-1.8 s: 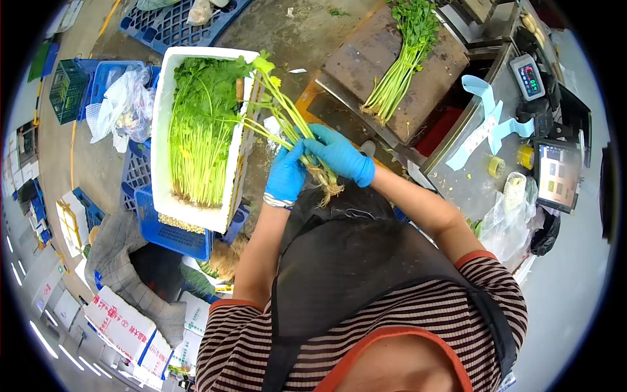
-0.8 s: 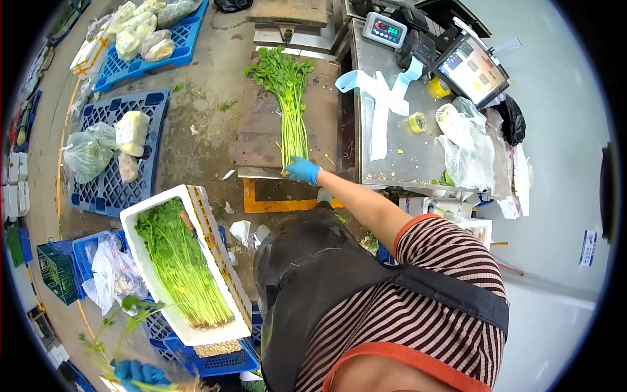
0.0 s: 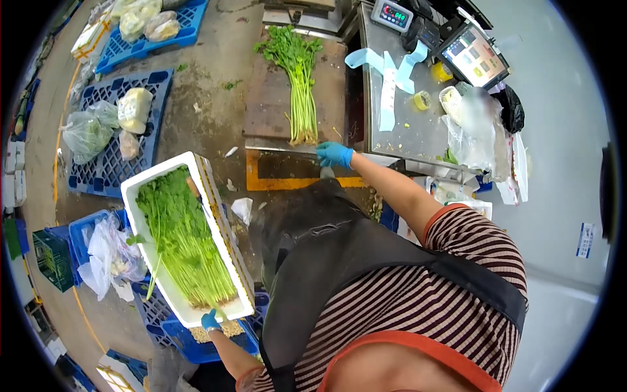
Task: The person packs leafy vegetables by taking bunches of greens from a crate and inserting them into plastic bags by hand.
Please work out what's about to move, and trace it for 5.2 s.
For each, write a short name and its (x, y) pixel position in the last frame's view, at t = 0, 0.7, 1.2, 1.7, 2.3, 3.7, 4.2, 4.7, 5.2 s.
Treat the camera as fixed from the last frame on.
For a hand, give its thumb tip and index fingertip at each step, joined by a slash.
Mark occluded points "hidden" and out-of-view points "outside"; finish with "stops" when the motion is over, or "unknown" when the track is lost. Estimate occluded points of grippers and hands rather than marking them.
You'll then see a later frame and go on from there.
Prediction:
large celery bunch: (300, 83) (306, 74) (308, 69) (304, 69) (311, 72) stops
single long celery stalk: hidden hidden (295, 70) (262, 11) (175, 50) (353, 2) (381, 10) (359, 7) (343, 1)
left hand: (211, 307)/(210, 313) (293, 140)/(288, 146) (288, 98)/(291, 99) (226, 14)/(233, 17) (123, 103)/(125, 97) (367, 25)/(352, 18) (404, 32)/(398, 33) (388, 42)/(372, 34) (361, 39)/(352, 36)
right hand: (315, 152)/(314, 150) (306, 127)/(302, 125) (311, 126)/(296, 118) (295, 120)/(291, 115) (291, 88)/(288, 85) (468, 65)/(468, 70) (467, 62)/(465, 67) (456, 64)/(456, 68) (431, 120)/(421, 118)

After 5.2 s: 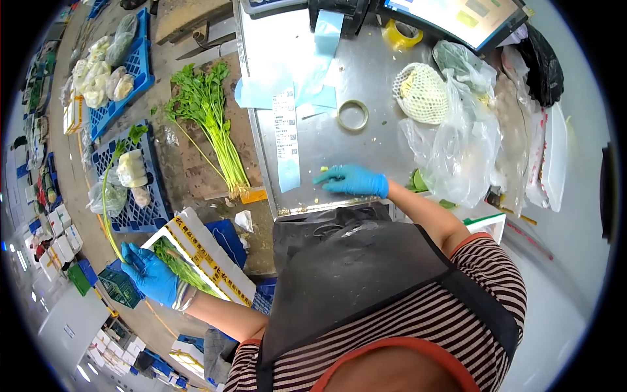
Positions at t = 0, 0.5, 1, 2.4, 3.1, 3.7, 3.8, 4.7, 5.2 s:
single long celery stalk: (105, 191) (141, 157) (206, 154) hidden hidden hidden hidden hidden hidden
left hand: (125, 266)/(125, 248) (153, 209)/(158, 199) (204, 201)/(211, 198) (240, 209)/(240, 204) (261, 198)/(261, 187) (260, 198)/(255, 188) (264, 197)/(259, 188) (299, 192)/(297, 177) (391, 128)/(374, 114)
right hand: (327, 188)/(318, 180) (301, 235)/(298, 231) (318, 249)/(314, 251) (368, 224)/(369, 218) (429, 174)/(435, 175) (342, 183)/(339, 180) (343, 191)/(339, 188) (519, 206)/(515, 202) (539, 89)/(559, 96)

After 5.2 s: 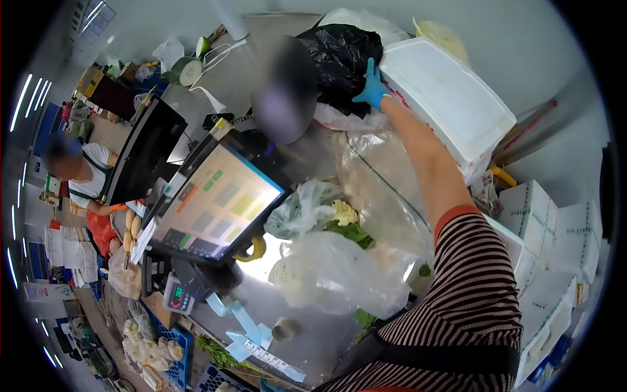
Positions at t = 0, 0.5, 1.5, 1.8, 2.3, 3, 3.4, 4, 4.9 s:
black plastic bag: (343, 64) (327, 72) (321, 89) (324, 91) (347, 87) stops
large translucent white carrier bag: (361, 22) (361, 22) (361, 22) (342, 36) (365, 30) (364, 33) (368, 39) (367, 43) (356, 40)
left hand: (276, 365)/(267, 360) (383, 97)/(387, 68) (352, 115)/(349, 98) (352, 116)/(349, 98) (360, 42)/(364, 36) (345, 30)/(349, 25) (359, 43)/(360, 38) (359, 57)/(361, 56) (304, 21)/(309, 22)
right hand: (356, 96)/(372, 60) (355, 144)/(353, 138) (361, 19)/(360, 18) (360, 28)/(354, 25) (361, 55)/(362, 35) (382, 35)/(379, 30) (381, 35)/(378, 29) (384, 41)/(386, 43) (418, 37)/(417, 38)

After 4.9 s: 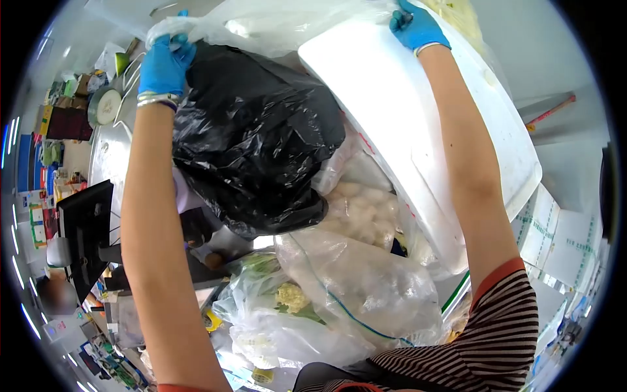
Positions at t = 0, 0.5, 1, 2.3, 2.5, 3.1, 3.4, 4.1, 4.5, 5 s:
large translucent white carrier bag: (279, 24) (248, 21) (257, 43) (193, 59) (199, 25) (183, 33) (173, 56) (171, 77) (180, 65) (184, 60)
folded pack of white bags: hidden hidden hidden (194, 12) (320, 24) (354, 94) stops
left hand: (166, 31)/(181, 24) (146, 81)/(151, 69) (161, 113)/(164, 84) (87, 88)/(93, 54) (116, 106)/(120, 72) (99, 91)/(106, 43) (102, 122)/(109, 75) (133, 122)/(133, 81) (143, 125)/(145, 86) (150, 122)/(150, 82)
right hand: (404, 2)/(403, 5) (285, 64)/(261, 49) (271, 113)/(268, 103) outside (359, 11)/outside (295, 45)/(289, 25) (253, 17)/(257, 9) (274, 46)/(278, 42) (264, 61)/(296, 55) (273, 30)/(285, 41)

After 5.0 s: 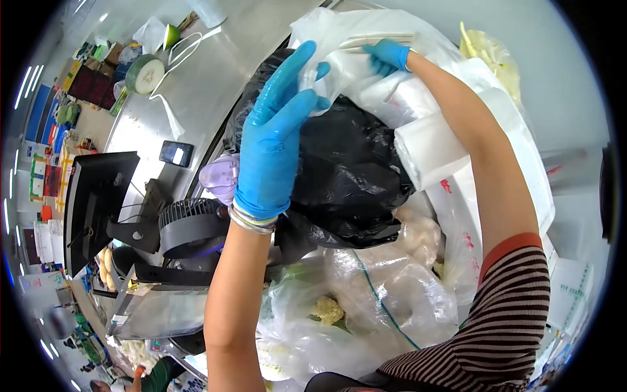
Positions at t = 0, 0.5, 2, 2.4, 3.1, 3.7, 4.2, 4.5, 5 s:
large translucent white carrier bag: (367, 54) (338, 68) hidden hidden hidden hidden hidden hidden hidden
stack of white plastic bags: hidden hidden outside outside outside outside outside outside (339, 389)
left hand: (312, 94)/(308, 54) (296, 110)/(285, 69) outside outside outside outside outside (338, 391)/(336, 389) (316, 391)/(310, 386)
right hand: (363, 51)/(369, 64) (403, 71)/(402, 62) outside outside outside outside outside outside (334, 384)/(332, 379)

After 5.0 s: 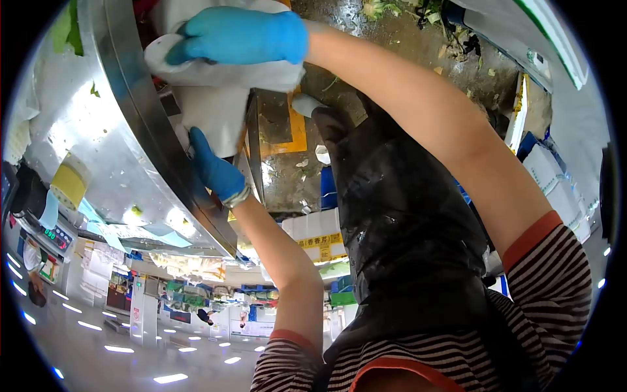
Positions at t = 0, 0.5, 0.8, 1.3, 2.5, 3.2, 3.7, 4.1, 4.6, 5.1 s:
stack of white plastic bags: (220, 78) (230, 116) (226, 113) (233, 114) (228, 103) stops
single clear plastic bag: hidden hidden hidden hidden hidden hidden hidden (259, 65) (385, 45) (390, 159)
left hand: (198, 133)/(190, 128) (203, 147)/(206, 138) (209, 147)/(210, 139) (221, 157)/(219, 145) (218, 157)/(214, 145) (267, 171)/(263, 161) (306, 156)/(302, 140) (241, 120)/(235, 111) (319, 139)/(277, 113) (406, 198)/(400, 196)
right hand: (181, 68)/(177, 60) (162, 125)/(162, 120) (166, 122)/(165, 119) (173, 120)/(169, 119) (243, 4)/(231, 12) (350, 24)/(342, 26) (246, 97)/(237, 94) (220, 72)/(236, 84) (429, 34)/(420, 37) (454, 142)/(458, 121)

